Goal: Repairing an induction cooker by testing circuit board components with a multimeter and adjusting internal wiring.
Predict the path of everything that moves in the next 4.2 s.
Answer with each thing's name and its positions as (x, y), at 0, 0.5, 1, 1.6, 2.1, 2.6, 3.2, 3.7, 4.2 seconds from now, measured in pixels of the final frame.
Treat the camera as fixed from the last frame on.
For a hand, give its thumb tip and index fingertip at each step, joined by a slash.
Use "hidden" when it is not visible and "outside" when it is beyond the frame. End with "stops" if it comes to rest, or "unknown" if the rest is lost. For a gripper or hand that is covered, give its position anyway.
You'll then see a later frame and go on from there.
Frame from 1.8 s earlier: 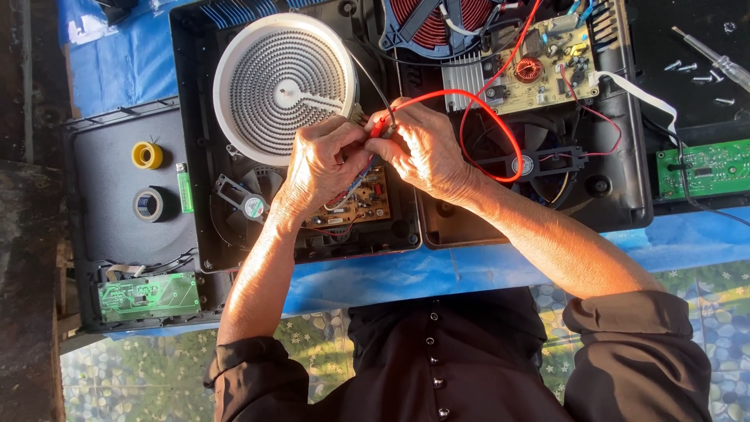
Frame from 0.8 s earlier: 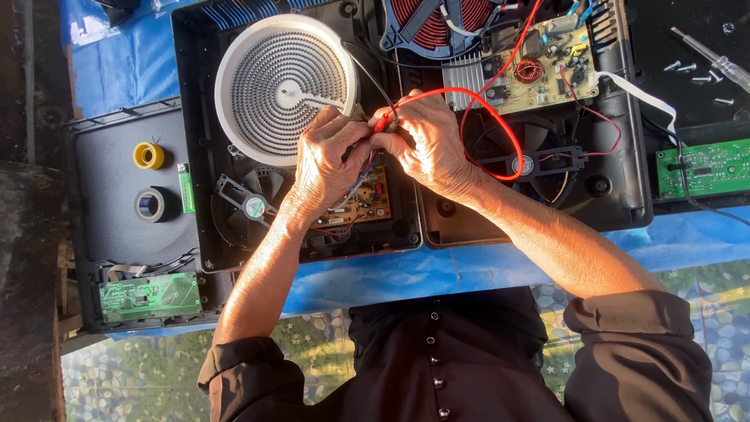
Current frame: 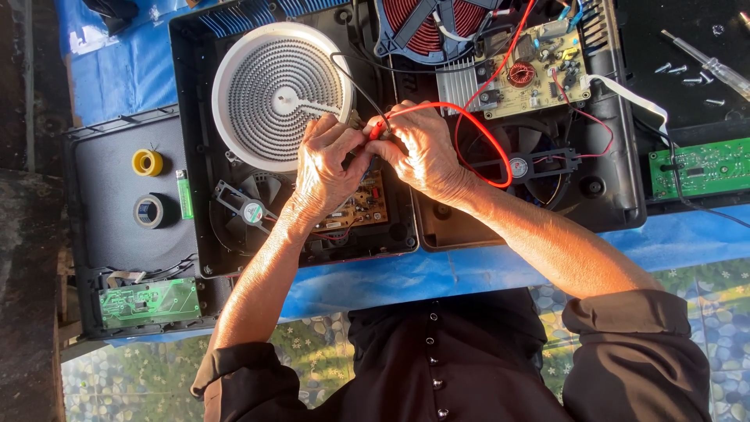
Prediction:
left hand: (379, 139)/(365, 147) (377, 142)/(364, 149) (379, 139)/(365, 149) (377, 144)/(362, 152) (376, 145)/(362, 152) (377, 141)/(368, 146) (376, 135)/(372, 130) (376, 135)/(373, 132) (377, 137)/(373, 138)

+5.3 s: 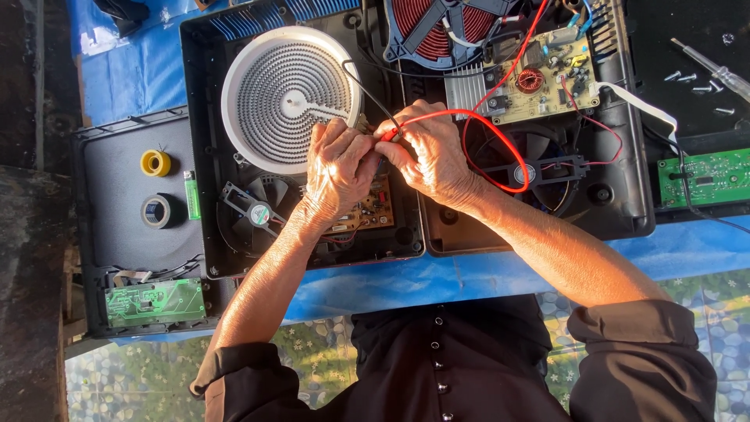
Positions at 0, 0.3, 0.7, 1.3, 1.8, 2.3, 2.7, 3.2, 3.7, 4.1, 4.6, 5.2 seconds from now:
right hand: (372, 142)/(378, 134) (374, 144)/(378, 135) (372, 144)/(379, 135) (371, 150)/(379, 136) (366, 156)/(378, 137) (371, 150)/(377, 137) stops

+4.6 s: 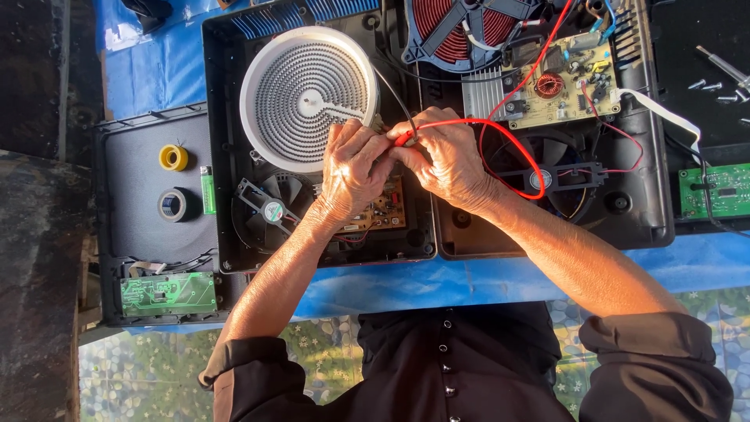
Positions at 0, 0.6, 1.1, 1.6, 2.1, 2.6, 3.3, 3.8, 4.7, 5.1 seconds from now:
red multimeter probe with lead: (403, 138) (402, 138) (403, 139) (403, 140) (404, 138) (395, 134) (389, 134) stops

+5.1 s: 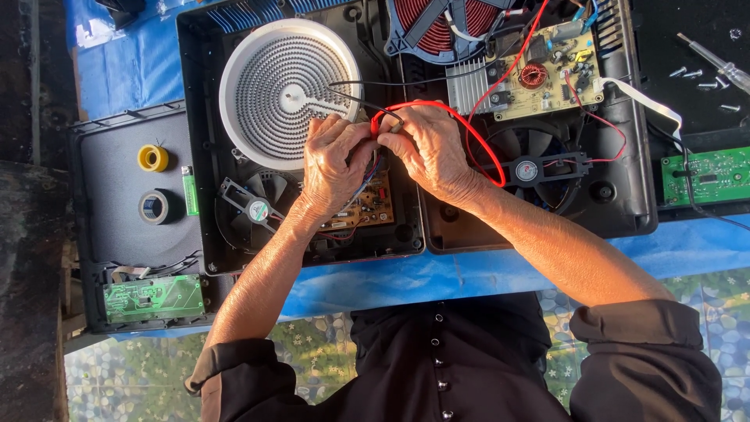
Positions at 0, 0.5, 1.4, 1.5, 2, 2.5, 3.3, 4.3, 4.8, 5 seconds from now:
red multimeter probe with lead: (375, 128) (367, 150) (348, 163) (350, 164) (358, 165) (352, 167) (356, 168) (330, 179) (311, 184) (309, 184)
black multimeter probe with lead: (395, 121) (394, 140) (384, 140) (384, 140) (386, 141) (386, 143) (384, 152) (402, 120) stops
left hand: (382, 133)/(376, 132) (371, 154)/(364, 154) (359, 168)/(353, 164) (360, 167)/(354, 165) (367, 170)/(359, 169) (361, 170)/(355, 167) (363, 171)/(356, 172) (342, 191)/(335, 185) (325, 197)/(317, 190) (321, 196)/(312, 190)
right hand: (376, 135)/(382, 129) (373, 152)/(377, 151) (367, 150)/(369, 152) (367, 153)/(372, 153) (366, 153)/(370, 155) (368, 155)/(373, 157) (364, 165)/(366, 164) (377, 128)/(382, 124) (383, 128)/(384, 121) (387, 127)/(386, 119)

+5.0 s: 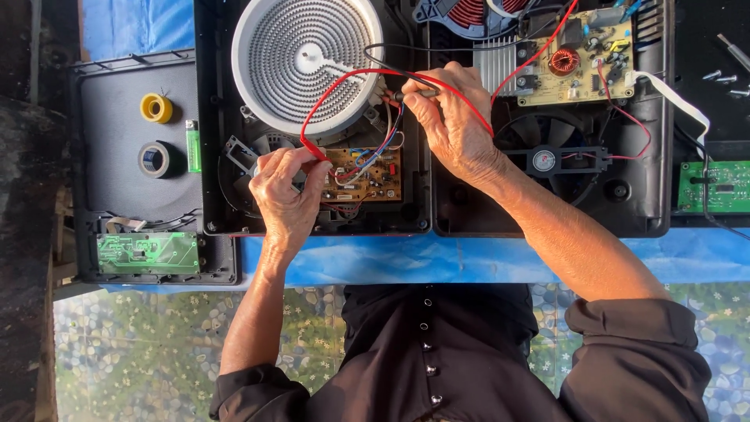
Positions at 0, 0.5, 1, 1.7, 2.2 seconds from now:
red multimeter probe with lead: (316, 152) (321, 149) (325, 148) (328, 150) (373, 122)
black multimeter probe with lead: (427, 91) (425, 93) (426, 95) (430, 94) (405, 99)
left hand: (328, 166)/(319, 159) (330, 162)/(326, 155) (331, 160)/(326, 151) (340, 165)/(334, 157) (378, 145)/(373, 133)
right hand: (406, 96)/(406, 87) (402, 100)/(402, 88) (402, 100)/(404, 91) (403, 96)/(411, 96) (391, 104)/(398, 110)

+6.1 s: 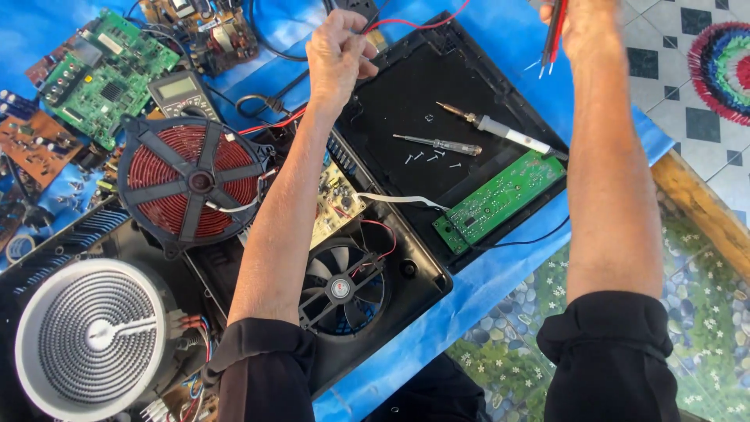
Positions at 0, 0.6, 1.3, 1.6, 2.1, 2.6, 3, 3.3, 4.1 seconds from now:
red multimeter probe with lead: (558, 29) hidden hidden (514, 82) (502, 86) (506, 108) (510, 125) (500, 102) (465, 102)
black multimeter probe with lead: (548, 35) (537, 57) (525, 81) (522, 93) (518, 111) (515, 124) (503, 120) (508, 117) hidden
left hand: (358, 37)/(364, 21) (352, 80)/(360, 76) (358, 53)/(364, 54) (381, 110)/(386, 110) (375, 121)/(380, 117) (368, 121)/(370, 120) (372, 121)/(372, 119) (373, 113)/(372, 114) (322, 118)/(320, 116)
right hand: outside (522, 72)/(522, 15) (503, 13)/(494, 39) (536, 94)/(514, 81) (517, 93)/(510, 84) (501, 59)/(500, 60) (486, 66)/(494, 64) (494, 82)/(502, 76) (468, 106)/(472, 101)

